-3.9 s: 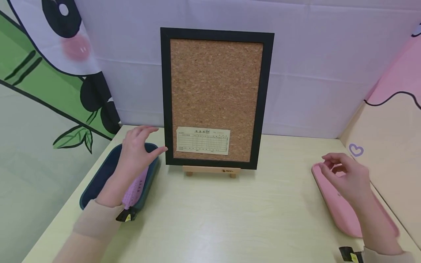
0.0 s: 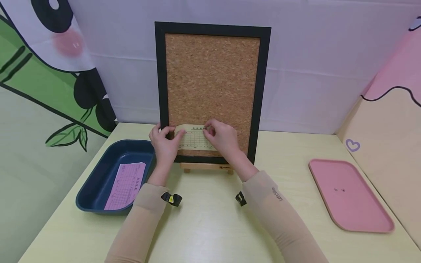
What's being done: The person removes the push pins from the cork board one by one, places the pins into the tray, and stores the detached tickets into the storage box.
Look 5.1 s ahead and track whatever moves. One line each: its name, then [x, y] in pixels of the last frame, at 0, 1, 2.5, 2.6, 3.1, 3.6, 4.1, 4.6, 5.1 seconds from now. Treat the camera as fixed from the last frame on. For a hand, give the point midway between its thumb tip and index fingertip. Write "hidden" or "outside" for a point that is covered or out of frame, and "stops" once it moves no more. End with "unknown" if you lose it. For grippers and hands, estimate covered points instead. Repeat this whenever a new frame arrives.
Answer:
yellow paper ticket: [199, 137] [199, 137] [200, 138] [200, 139] [196, 140] [192, 140] [182, 145] [163, 147] [141, 152]
small push pin: [205, 128] [204, 128] [210, 130] [212, 129] [234, 128] [265, 130] [304, 137] [334, 146] [356, 156]
left hand: [175, 130] [176, 131] [175, 133] [175, 133] [170, 133] [166, 134] [155, 136] [136, 134] [115, 138]
right hand: [200, 128] [200, 128] [205, 130] [207, 130] [229, 129] [262, 131] [299, 138] [332, 148] [350, 158]

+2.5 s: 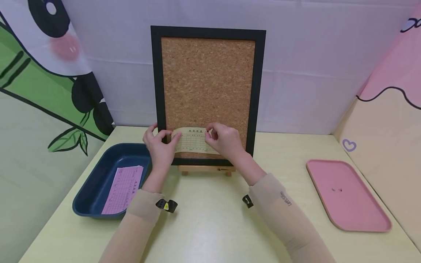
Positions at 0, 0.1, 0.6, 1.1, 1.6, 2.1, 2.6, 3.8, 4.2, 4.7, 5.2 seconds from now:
yellow paper ticket: [197, 140] [197, 141] [192, 142] [188, 142] [178, 147] [159, 150] [137, 155] [117, 172] [119, 175] [121, 185] [122, 188]
small push pin: [207, 131] [208, 131] [230, 130] [261, 131] [299, 138] [329, 146] [352, 156] [351, 178] [347, 180] [342, 182] hidden
left hand: [172, 135] [172, 135] [167, 136] [163, 136] [151, 138] [132, 137] [111, 141] [104, 151] [112, 157] [120, 164] [127, 168]
right hand: [202, 132] [204, 132] [226, 130] [258, 132] [295, 139] [327, 149] [346, 158] [346, 180] [341, 182] [336, 183] [330, 187]

